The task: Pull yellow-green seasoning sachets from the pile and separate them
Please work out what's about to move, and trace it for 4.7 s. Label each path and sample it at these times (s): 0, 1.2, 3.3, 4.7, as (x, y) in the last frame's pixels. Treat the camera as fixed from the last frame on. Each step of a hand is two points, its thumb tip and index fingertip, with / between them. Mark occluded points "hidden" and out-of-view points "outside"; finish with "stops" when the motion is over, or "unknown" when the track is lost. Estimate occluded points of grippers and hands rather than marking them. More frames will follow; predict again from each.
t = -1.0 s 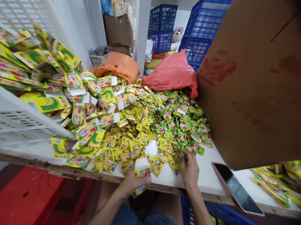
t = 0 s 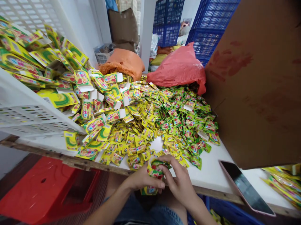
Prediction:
small yellow-green carton: (152, 178) (154, 170) hidden hidden
small yellow-green carton: (114, 116) (114, 116) (115, 115) (130, 166)
left hand: (165, 189)/(165, 180) (150, 169)/(152, 163) (120, 117)/(118, 107) (136, 159)/(137, 154)
right hand: (162, 168)/(156, 162) (162, 171)/(157, 166) (173, 172)/(171, 165) (153, 138)/(154, 135)

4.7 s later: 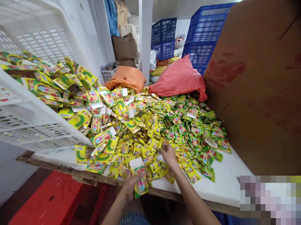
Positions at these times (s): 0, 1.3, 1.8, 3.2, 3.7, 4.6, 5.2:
small yellow-green carton: (140, 179) (161, 177) (162, 187) (165, 180) (162, 175) (159, 180) (160, 182)
yellow-green seasoning sachets: (163, 148) (171, 163) (165, 176) (163, 169) hidden hidden hidden
left hand: (145, 171)/(146, 166) (168, 180)/(163, 167) (175, 199)/(167, 170) (176, 194)/(170, 162) (168, 181)/(161, 169) (159, 183)/(163, 179) (159, 180)/(161, 176)
right hand: (160, 148)/(161, 144) (173, 164)/(175, 156) (171, 180)/(162, 175) (170, 172)/(165, 170) (172, 183)/(169, 175) (168, 186)/(163, 178) (167, 184)/(163, 178)

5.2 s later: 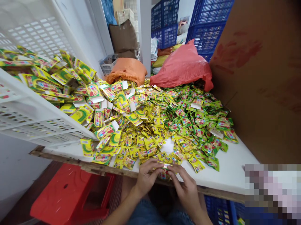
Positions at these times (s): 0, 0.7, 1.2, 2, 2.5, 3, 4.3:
small yellow-green carton: (107, 131) (111, 130) (140, 167) (165, 165) (163, 168) (165, 174) (158, 169)
yellow-green seasoning sachets: hidden hidden (183, 133) (179, 153) (174, 159) (178, 160) hidden
left hand: (162, 170)/(164, 166) (115, 132)/(108, 121) (144, 160)/(143, 157) (172, 163)/(171, 156) (169, 168)/(168, 160) (175, 180)/(172, 169) (163, 176)/(155, 158)

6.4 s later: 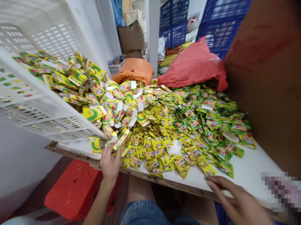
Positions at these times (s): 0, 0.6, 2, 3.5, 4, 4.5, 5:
small yellow-green carton: (121, 140) (166, 178) (173, 169) (179, 174) (173, 171) (175, 176) (176, 177)
yellow-green seasoning sachets: hidden hidden (226, 174) (185, 166) hidden hidden hidden
left hand: (120, 148)/(118, 143) (171, 173)/(174, 165) (185, 177)/(180, 174) (190, 194)/(189, 179) (179, 177)/(169, 160) (169, 177)/(174, 173) (172, 179)/(176, 177)
right hand: (204, 190)/(204, 182) (178, 173)/(173, 171) (226, 175)/(226, 169) (185, 168)/(184, 167) (184, 176)/(182, 169) (182, 178)/(179, 173) (181, 181)/(177, 175)

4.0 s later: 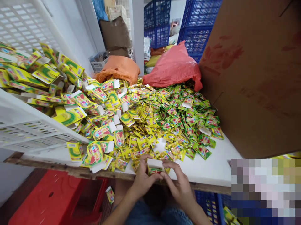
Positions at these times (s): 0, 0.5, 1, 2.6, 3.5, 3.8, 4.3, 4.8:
small yellow-green carton: (156, 169) (157, 174) (158, 175) hidden hidden hidden hidden hidden
small yellow-green carton: (119, 137) (119, 137) (119, 137) (120, 135) (138, 156) (147, 160) (154, 171) (153, 169)
yellow-green seasoning sachets: hidden hidden hidden hidden (176, 148) (173, 151) (159, 161) hidden
left hand: (161, 174)/(152, 159) (153, 175)/(156, 171) (155, 177)/(158, 174) (125, 138)/(115, 130) (145, 160)/(143, 154) (153, 166)/(151, 163) (164, 180)/(163, 175) (163, 176)/(161, 164)
right hand: (166, 172)/(164, 166) (164, 175)/(161, 171) (162, 178)/(158, 173) (200, 189)/(199, 183) (179, 146)/(180, 148) (173, 149)/(175, 146) (160, 162)/(156, 163) (159, 171)/(154, 169)

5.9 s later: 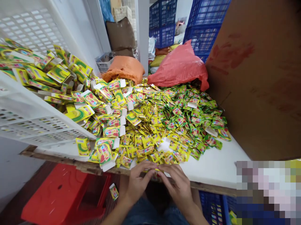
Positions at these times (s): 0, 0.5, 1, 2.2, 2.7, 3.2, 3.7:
small yellow-green carton: (105, 153) (105, 153) (105, 149) (146, 161) (158, 168) (159, 171) (159, 167)
yellow-green seasoning sachets: hidden hidden hidden (203, 147) (206, 147) (166, 161) hidden
left hand: (154, 171)/(157, 169) (154, 179)/(157, 172) (111, 149)/(98, 141) (151, 170)/(147, 158) (159, 162)/(161, 168) (168, 178)/(166, 175) (165, 176)/(161, 160)
right hand: (161, 174)/(157, 170) (167, 180)/(161, 176) (198, 180)/(197, 175) (197, 147)/(200, 154) (200, 144)/(203, 144) (170, 164)/(163, 156) (165, 170)/(159, 168)

